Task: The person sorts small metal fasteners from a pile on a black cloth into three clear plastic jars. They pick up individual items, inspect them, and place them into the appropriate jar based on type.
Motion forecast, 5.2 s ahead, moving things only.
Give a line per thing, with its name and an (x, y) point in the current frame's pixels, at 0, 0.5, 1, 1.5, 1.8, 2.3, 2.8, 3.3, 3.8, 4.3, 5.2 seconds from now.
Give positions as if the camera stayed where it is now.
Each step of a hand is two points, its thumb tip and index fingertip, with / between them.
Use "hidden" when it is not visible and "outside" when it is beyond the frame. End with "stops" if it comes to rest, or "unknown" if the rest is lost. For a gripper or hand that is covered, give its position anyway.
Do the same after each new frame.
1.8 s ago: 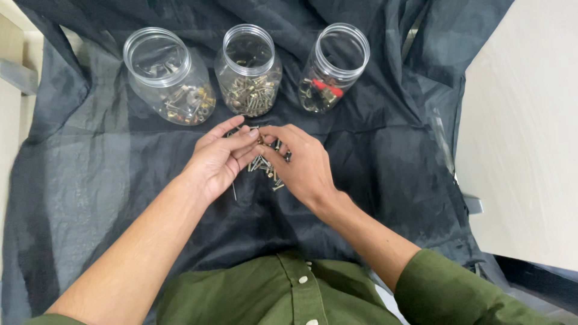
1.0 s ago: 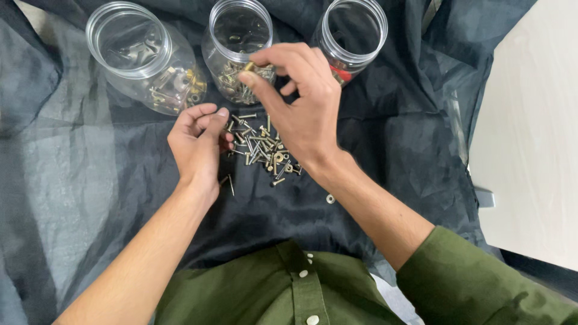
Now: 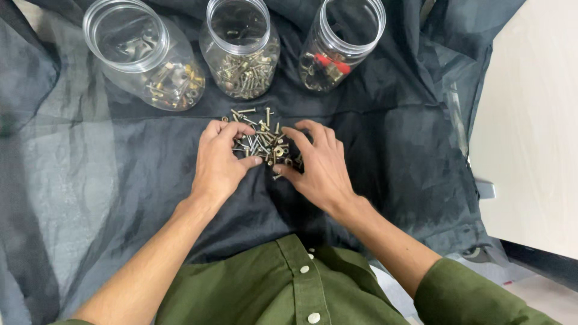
yellow brass fitting: hidden hidden hidden hidden hidden (231, 120) (246, 122) (264, 125) (284, 129) hidden hidden
left hand: (259, 162)/(250, 133) (255, 146)/(239, 125) (264, 167)/(247, 130) (249, 136)/(227, 105) (231, 125)/(229, 112) (240, 123)/(232, 115) (269, 119)/(272, 126) (276, 116)/(277, 134) (275, 117)/(281, 133) (277, 118)/(280, 130) (277, 118)/(285, 115)
right hand: (278, 169)/(285, 129) (272, 146)/(276, 123) (286, 179)/(291, 134) (288, 135)/(283, 117) (285, 134)/(283, 124) (283, 139)/(289, 133) (275, 135)/(278, 117) (285, 133)/(291, 124) (280, 138)/(285, 122) (282, 130)/(285, 114) (285, 128)/(295, 118)

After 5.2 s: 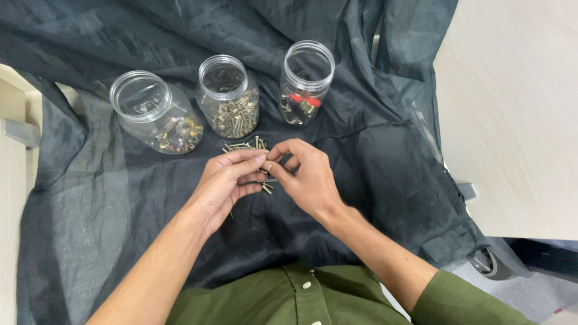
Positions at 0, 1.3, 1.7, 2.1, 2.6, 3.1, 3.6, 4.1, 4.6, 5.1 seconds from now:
yellow brass fitting: hidden (266, 178) (230, 131) (150, 106) hidden hidden hidden hidden hidden hidden
pair of metal screws: hidden hidden hidden hidden hidden hidden hidden (272, 181) (245, 183) (243, 171)
left hand: (259, 157)/(267, 155) (258, 177)/(266, 186) (233, 138)/(230, 131) (157, 107)/(144, 101) (235, 184)/(217, 169) (249, 198)/(232, 167) (243, 197)/(232, 176) (237, 203)/(227, 175) (237, 179)/(234, 160) (230, 162)/(244, 152)
right hand: (266, 164)/(273, 156) (269, 183)/(266, 171) (280, 200)/(279, 163) (289, 217)/(284, 189) (289, 200)/(287, 175) (273, 201)/(272, 169) (264, 196)/(258, 181) (272, 187)/(274, 180) (261, 180)/(265, 168) (256, 170)/(251, 157)

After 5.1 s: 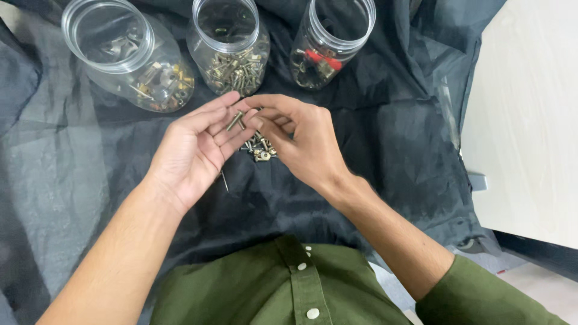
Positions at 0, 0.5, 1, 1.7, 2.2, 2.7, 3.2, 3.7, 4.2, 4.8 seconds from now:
short round-head screw: hidden hidden hidden hidden hidden (218, 148) (219, 151) hidden hidden (228, 134)
left hand: (221, 107)/(237, 93) outside (264, 29)/outside (234, 148)/(244, 121) (219, 151)/(222, 133) (221, 158)/(215, 140) (225, 155)/(218, 149) (229, 151)/(218, 150) (235, 158)/(228, 153) (224, 119)/(238, 120)
right hand: (255, 124)/(250, 104) (269, 153)/(266, 141) (285, 167)/(277, 125) (284, 153)/(280, 140) (285, 156)/(280, 152) (284, 162)/(284, 154) (281, 160)/(279, 152) (285, 142)/(287, 135) (283, 116)/(273, 117) (280, 120)/(270, 124)

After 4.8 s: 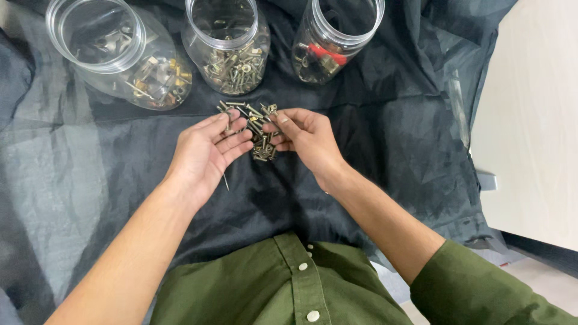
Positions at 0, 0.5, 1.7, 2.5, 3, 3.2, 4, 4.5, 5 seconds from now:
thin silver nail: (270, 120) hidden hidden (266, 127) (173, 37) hidden hidden hidden hidden
left hand: (222, 115)/(238, 115) (227, 125)/(247, 114) outside (257, 120)/(256, 112) (157, 57)/(155, 66) (111, 67)/(100, 56) (237, 132)/(222, 102) (232, 144)/(233, 140) (219, 143)/(223, 130)
right hand: (280, 115)/(270, 119) (264, 124)/(260, 123) (275, 125)/(269, 119) (270, 132)/(272, 115) (272, 137)/(271, 123) (272, 147)/(271, 135) (275, 133)/(263, 103) (273, 145)/(269, 134) (279, 119)/(279, 116)

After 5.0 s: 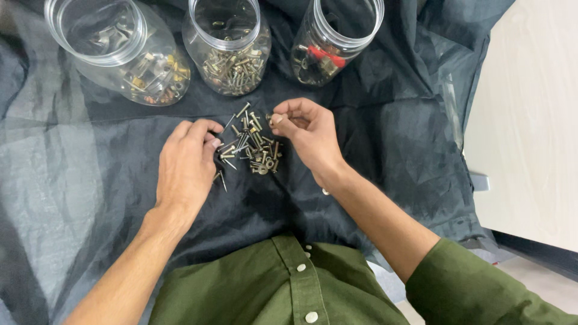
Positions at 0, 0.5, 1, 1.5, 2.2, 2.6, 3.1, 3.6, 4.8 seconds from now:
brass-toned bolt: (270, 119) (269, 124) (273, 112) (278, 96) (326, 134) (255, 134) hidden hidden hidden
brass-toned bolt: hidden hidden (262, 124) (286, 113) (327, 159) (269, 141) hidden hidden hidden
small square nut: hidden hidden hidden hidden (280, 127) (280, 127) (280, 127) (280, 127) (230, 136)
left hand: (213, 141)/(217, 128) (214, 148)/(221, 118) (260, 126)/(248, 87) (213, 110)/(202, 94) (221, 133)/(219, 123) (220, 122)/(237, 127) (207, 42)/(226, 58) unknown
right hand: (275, 117)/(275, 113) (273, 125)/(273, 122) (271, 124)/(256, 112) (335, 77)/(257, 80) (351, 88)/(321, 84) (276, 88)/(240, 105) (269, 91)/(263, 83) (285, 125)/(280, 120) (258, 129)/(257, 120)

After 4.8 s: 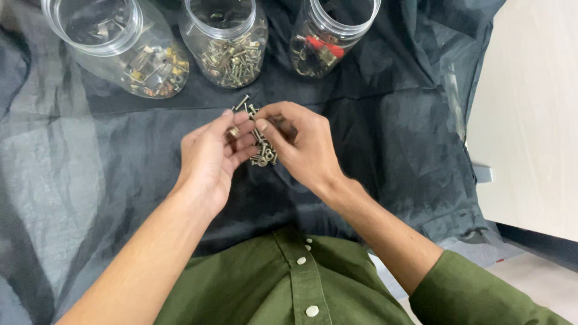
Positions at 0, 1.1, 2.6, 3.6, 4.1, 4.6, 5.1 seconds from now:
long bolt and thin screw: hidden hidden (267, 140) (220, 117) (194, 63) hidden hidden
left hand: (226, 112)/(243, 113) (244, 159)/(231, 104) (249, 126)/(249, 100) (180, 60)/(246, 58) outside outside (259, 87)/(260, 72)
right hand: (260, 124)/(259, 117) (274, 174)/(271, 120) (269, 105)/(248, 123) (274, 106)/(270, 75) (278, 160)/(275, 124) (277, 161)/(276, 125) (281, 152)/(275, 133)

